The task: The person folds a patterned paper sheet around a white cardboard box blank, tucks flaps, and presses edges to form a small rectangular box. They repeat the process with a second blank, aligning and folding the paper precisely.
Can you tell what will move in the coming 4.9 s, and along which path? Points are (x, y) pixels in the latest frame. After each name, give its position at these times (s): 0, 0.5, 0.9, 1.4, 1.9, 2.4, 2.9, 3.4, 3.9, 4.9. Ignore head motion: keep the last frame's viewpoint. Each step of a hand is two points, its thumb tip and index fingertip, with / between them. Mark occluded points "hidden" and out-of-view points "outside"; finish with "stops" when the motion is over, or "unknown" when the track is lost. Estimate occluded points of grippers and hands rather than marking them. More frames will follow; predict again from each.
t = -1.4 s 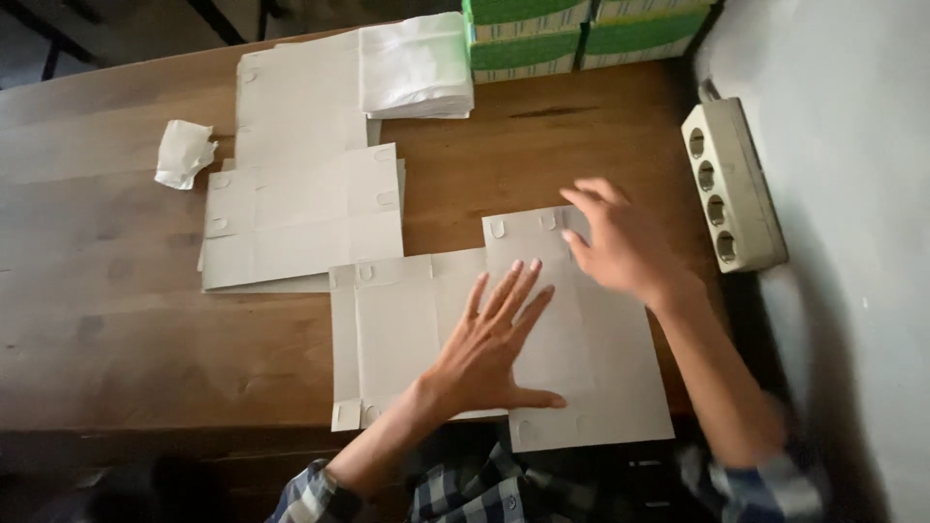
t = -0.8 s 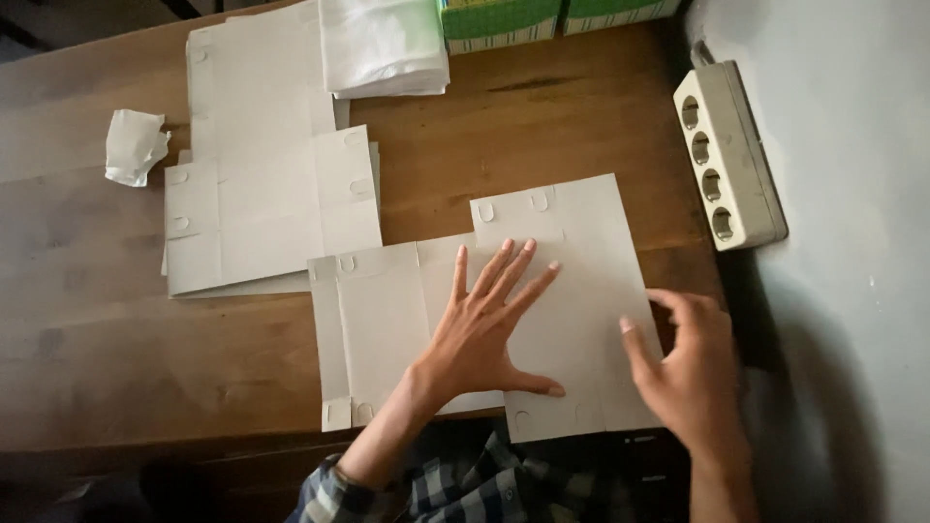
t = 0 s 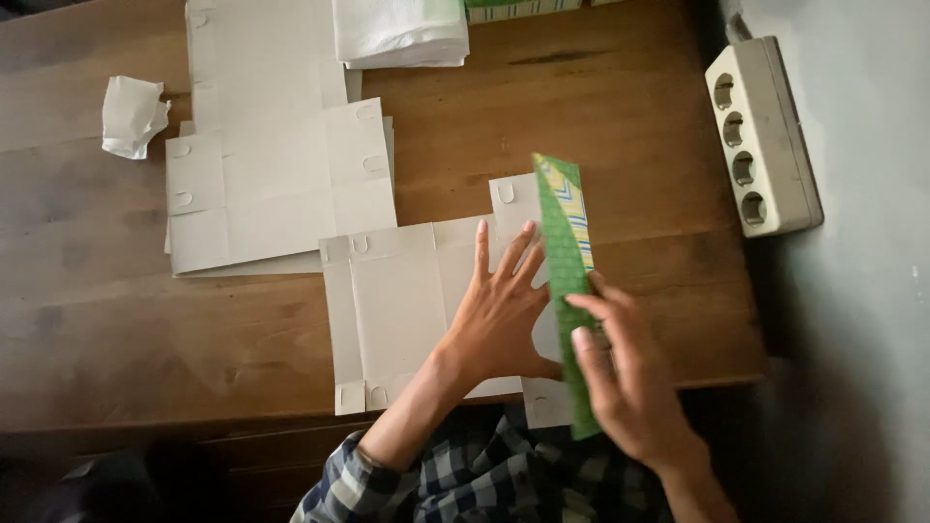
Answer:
left hand: (570, 372)/(572, 266) (521, 316)/(490, 220) (589, 339)/(581, 261) (605, 361)/(581, 259) (608, 362)/(584, 259) (604, 363)/(574, 247) stops
right hand: (582, 337)/(570, 301) (549, 355)/(550, 307) (639, 320)/(618, 309) (599, 326)/(630, 307) (597, 335)/(628, 310) (592, 292)/(631, 270) (585, 227)/(624, 217) (585, 236)/(618, 218) (598, 302)/(629, 263) (591, 295)/(630, 257)

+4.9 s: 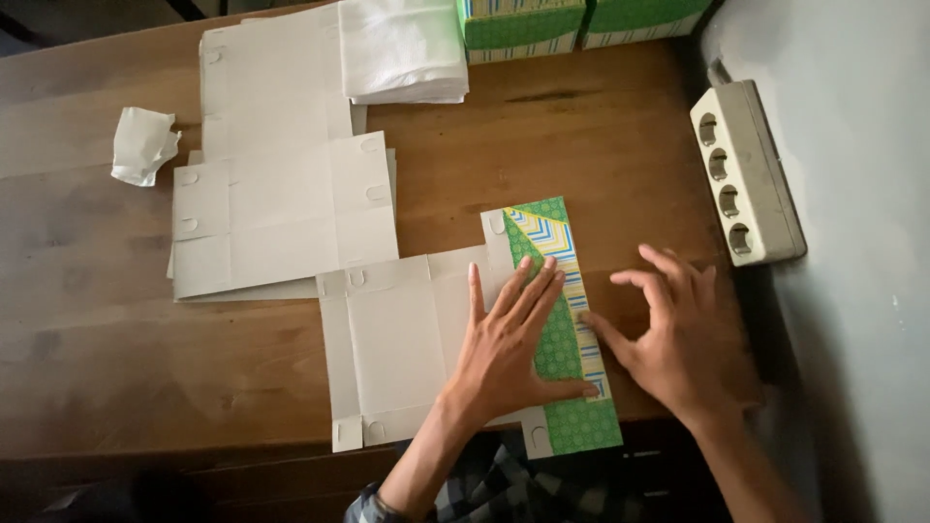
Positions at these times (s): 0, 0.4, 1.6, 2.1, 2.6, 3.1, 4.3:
green patterned cardboard box blank: (491, 334) (491, 333) (492, 335) (492, 332) (494, 333) (487, 347) (455, 299)
left hand: (598, 392)/(562, 272) (599, 393)/(563, 275) (598, 392)/(564, 272) (600, 393)/(564, 274) (599, 391)/(566, 273) (464, 363)/(453, 298) (232, 345)/(226, 373)
right hand: (583, 318)/(619, 281) (572, 265)/(604, 233) (596, 345)/(612, 320) (577, 266)/(595, 240) (587, 301)/(599, 274) (605, 341)/(536, 326) (673, 288)/(686, 270)

